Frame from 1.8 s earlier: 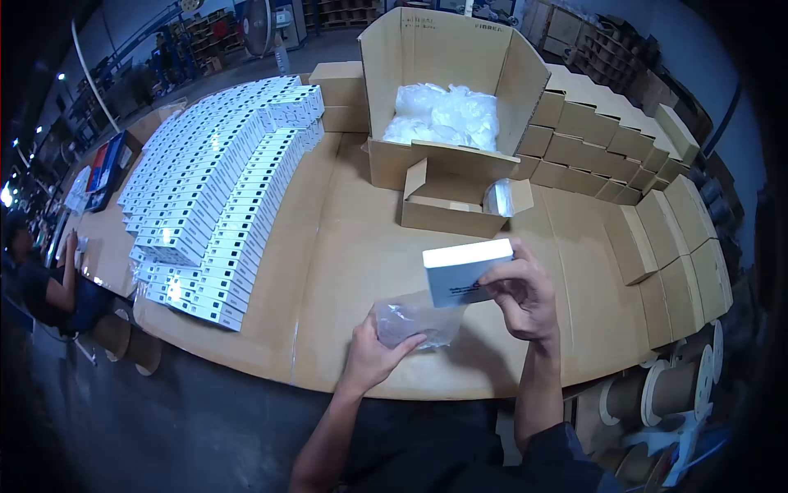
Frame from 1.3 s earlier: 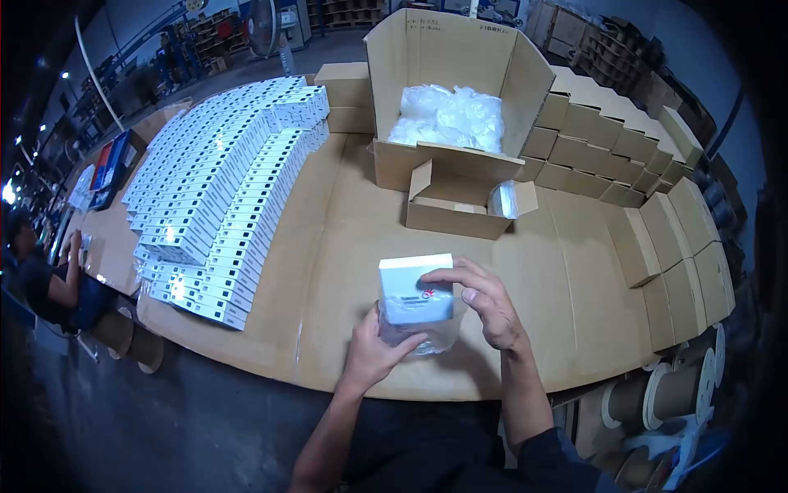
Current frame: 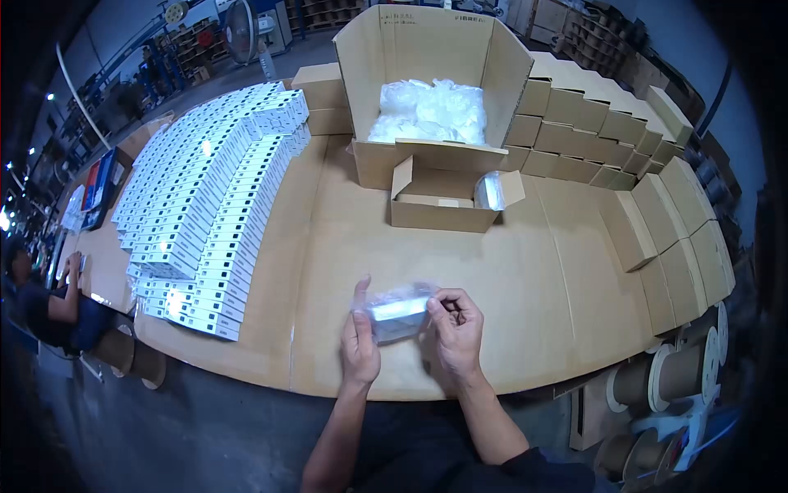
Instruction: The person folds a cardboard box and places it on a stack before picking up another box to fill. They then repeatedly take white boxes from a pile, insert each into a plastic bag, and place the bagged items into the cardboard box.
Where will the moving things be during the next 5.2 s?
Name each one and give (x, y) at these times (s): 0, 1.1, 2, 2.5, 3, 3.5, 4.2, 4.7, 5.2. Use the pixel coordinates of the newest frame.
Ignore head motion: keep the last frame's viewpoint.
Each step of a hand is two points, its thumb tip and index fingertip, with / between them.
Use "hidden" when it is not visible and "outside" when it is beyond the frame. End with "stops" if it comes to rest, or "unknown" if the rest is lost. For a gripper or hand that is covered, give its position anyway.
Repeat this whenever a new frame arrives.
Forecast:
white box with logo: (400, 316) (406, 322) (474, 204) (485, 181) (482, 190) stops
clear plastic bag: (400, 311) (404, 320) (473, 200) (485, 178) (481, 188) stops
white box with logo: hidden hidden hidden hidden hidden (271, 100) (275, 103) (292, 109) (473, 81)
left hand: (356, 310)/(360, 278) (370, 301)/(378, 307) (395, 270)/(381, 220) (398, 248)/(397, 199) (385, 238)/(395, 195) (294, 157)/(285, 131) (270, 126)/(272, 112) (290, 148)/(286, 133) (425, 120)/(431, 113)
right hand: (431, 302)/(431, 299) (426, 330)/(419, 309) (490, 234)/(495, 223) (488, 196)/(494, 192) (485, 202)/(489, 200) (345, 153)/(334, 133) (292, 119)/(289, 92) (290, 123)/(285, 125) (460, 114)/(461, 97)

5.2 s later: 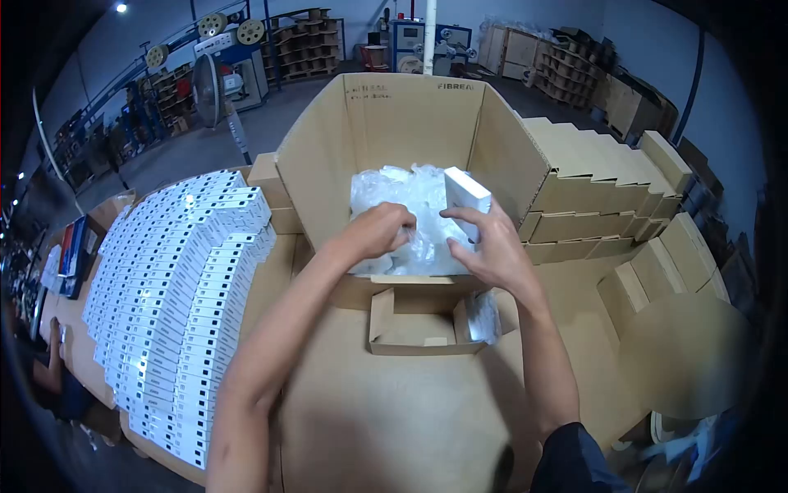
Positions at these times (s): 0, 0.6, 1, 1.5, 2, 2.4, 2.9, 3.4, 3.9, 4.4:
white box with logo: (468, 201) (503, 288) (478, 427) (489, 470) (469, 468) (489, 462) outside outside (402, 475) (399, 469)
clear plastic bag: (412, 237) (424, 311) (440, 448) (419, 459) (416, 474) (410, 479) (417, 487) (410, 482) (403, 486) (400, 484)
left hand: (405, 235)/(412, 225) (380, 315)/(367, 287) (434, 445)/(409, 444) (335, 474)/(338, 454) (414, 487)/(383, 458) (418, 492)/(403, 472) outside/(406, 476) (416, 489)/(403, 466) (371, 469)/(388, 456) (363, 468)/(381, 451)
right hand: (449, 245)/(450, 215) (471, 306)/(470, 319) (459, 433)/(459, 432) (459, 476)/(460, 474) (452, 473)/(443, 474) (500, 456)/(500, 433) (438, 492)/(469, 475) (447, 479)/(468, 460) (417, 461)/(428, 437) (434, 462)/(434, 457)

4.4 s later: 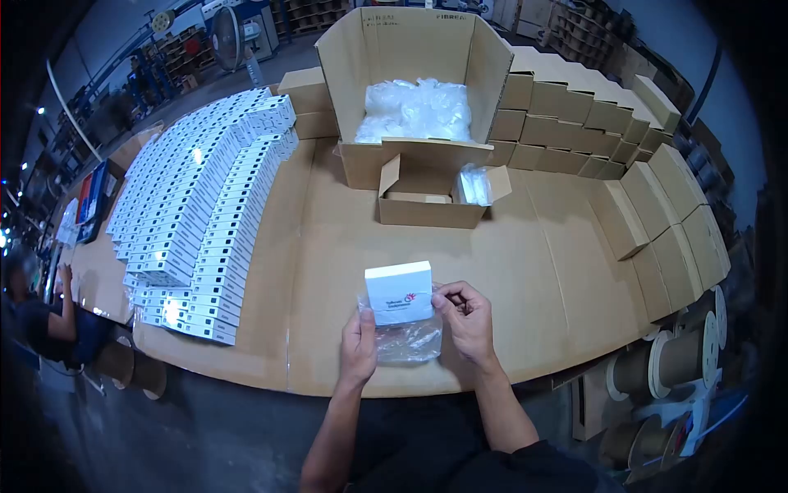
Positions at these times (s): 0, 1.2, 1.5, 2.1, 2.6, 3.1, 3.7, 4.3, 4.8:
white box with logo: (400, 293) (399, 309) (403, 314) (405, 317) (442, 218) (458, 171) (460, 183) stops
clear plastic bag: (401, 329) (397, 307) (403, 308) (403, 318) (439, 215) (458, 168) (461, 180) stops
left hand: (366, 310)/(385, 299) (374, 300)/(390, 299) (367, 299)/(385, 298) (396, 325)/(396, 300) (386, 255)/(379, 218) (403, 211)/(407, 197) (406, 204)/(404, 183) (387, 212)/(389, 194) (289, 164)/(286, 145)
right hand: (434, 297)/(434, 293) (449, 294)/(445, 288) (417, 327)/(413, 306) (422, 320)/(422, 299) (464, 235)/(469, 228) (465, 186)/(469, 183) (461, 195)/(467, 196) (456, 203)/(469, 172) (379, 156)/(372, 138)

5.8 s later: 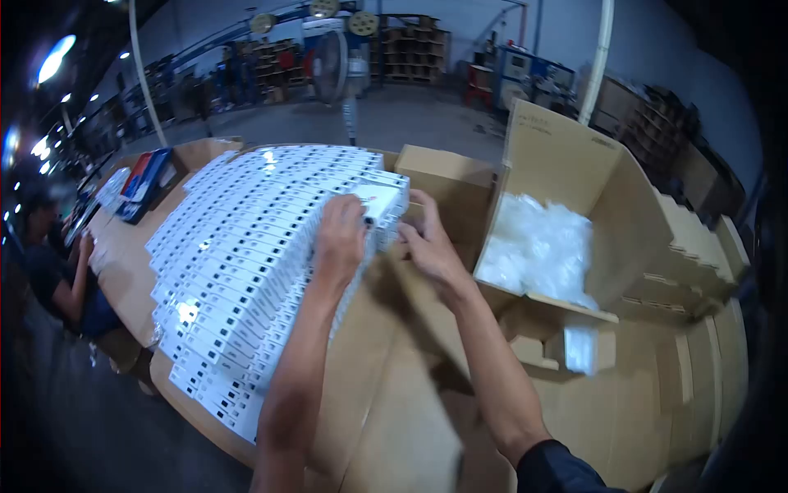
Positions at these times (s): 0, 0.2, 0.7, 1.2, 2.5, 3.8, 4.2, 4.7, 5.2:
white box with logo: (376, 203) (437, 257) (620, 234) (583, 200) (663, 286) (546, 480) (550, 477) (540, 488) (582, 461)
clear plastic bag: hidden hidden (537, 218) (552, 218) (608, 273) outside (508, 492) (506, 482) (495, 476)
left hand: (361, 228)/(364, 211) (411, 299)/(415, 283) (535, 232)/(534, 221) (552, 193)/(550, 186) (599, 257)/(583, 273) outside/(469, 489) (513, 488)/(503, 483) (499, 462)/(467, 445) (493, 492)/(483, 471)
right hand: (399, 227)/(408, 194) (432, 267)/(418, 250) (601, 250)/(595, 240) (559, 215)/(564, 206) (648, 263)/(628, 295) (529, 480)/(517, 481) (525, 483)/(524, 481) (518, 488)/(514, 489) (568, 462)/(581, 442)

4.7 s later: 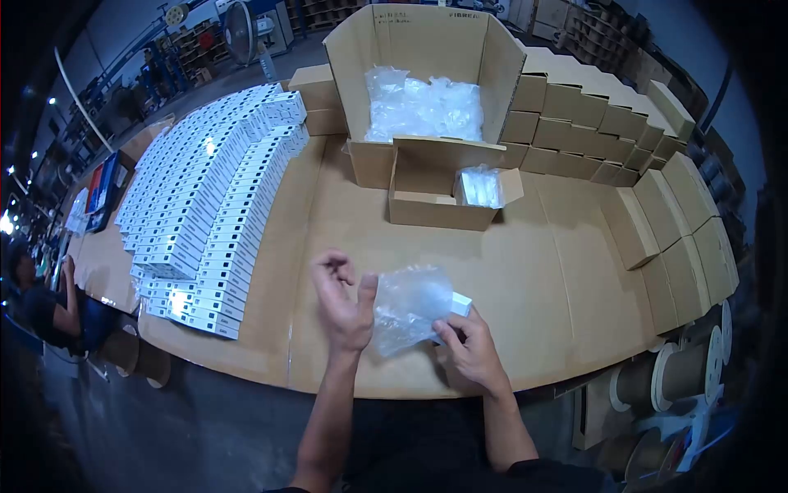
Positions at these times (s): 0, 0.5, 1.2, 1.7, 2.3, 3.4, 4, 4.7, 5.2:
white box with logo: (448, 313) (489, 273) (424, 291) (405, 296) (399, 294) (398, 308) (409, 316) (467, 184) (472, 181)
clear plastic bag: (410, 309) (410, 312) (410, 328) (403, 334) (397, 328) (395, 305) (405, 315) (466, 180) (471, 179)
left hand: (378, 273)/(343, 258) (412, 333)/(394, 309) (412, 339)/(393, 311) (371, 314)/(385, 304) (355, 311)/(376, 297) (369, 302)/(380, 300) (368, 305)/(374, 292) (384, 259)/(377, 210) (382, 233)/(397, 196)
right hand: (436, 325)/(437, 330) (484, 290)/(491, 264) (433, 289)/(446, 270) (435, 271)/(438, 255) (430, 309)/(430, 301) (452, 290)/(445, 282) (421, 324)/(420, 306) (479, 208)/(486, 203) (465, 190)/(470, 183)

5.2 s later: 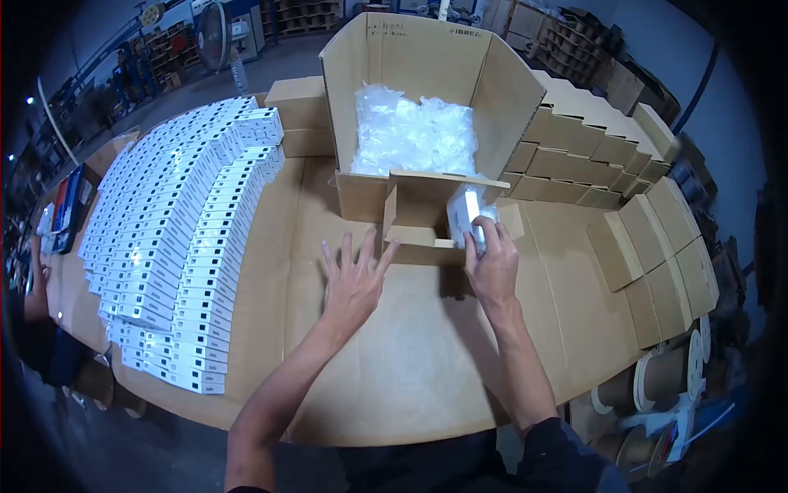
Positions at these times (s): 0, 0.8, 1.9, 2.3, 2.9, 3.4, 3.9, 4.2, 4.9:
white box with logo: (468, 216) (454, 230) (458, 224) stops
clear plastic bag: (468, 213) (454, 228) (459, 222) stops
white box with logo: hidden (248, 127) (240, 136) (311, 175) (455, 79) (484, 117) (466, 310) (455, 356) (447, 368)
clear plastic bag: hidden hidden hidden hidden (383, 100) (428, 109) (409, 311) (417, 372) (405, 383)
left hand: (377, 277)/(395, 239) (302, 234)/(313, 208) (235, 158)/(230, 140) (294, 216)/(282, 200) (378, 97)/(376, 94) (392, 84)/(391, 81) (375, 305)/(383, 315) (397, 379)/(386, 357) (419, 405)/(381, 360)
right hand: (470, 234)/(477, 226) (428, 221)/(427, 201) (256, 133)/(266, 112) (324, 186)/(310, 187) (435, 95)/(436, 76) (456, 121)/(455, 135) (438, 334)/(442, 343) (445, 377)/(435, 370) (430, 393)/(434, 389)

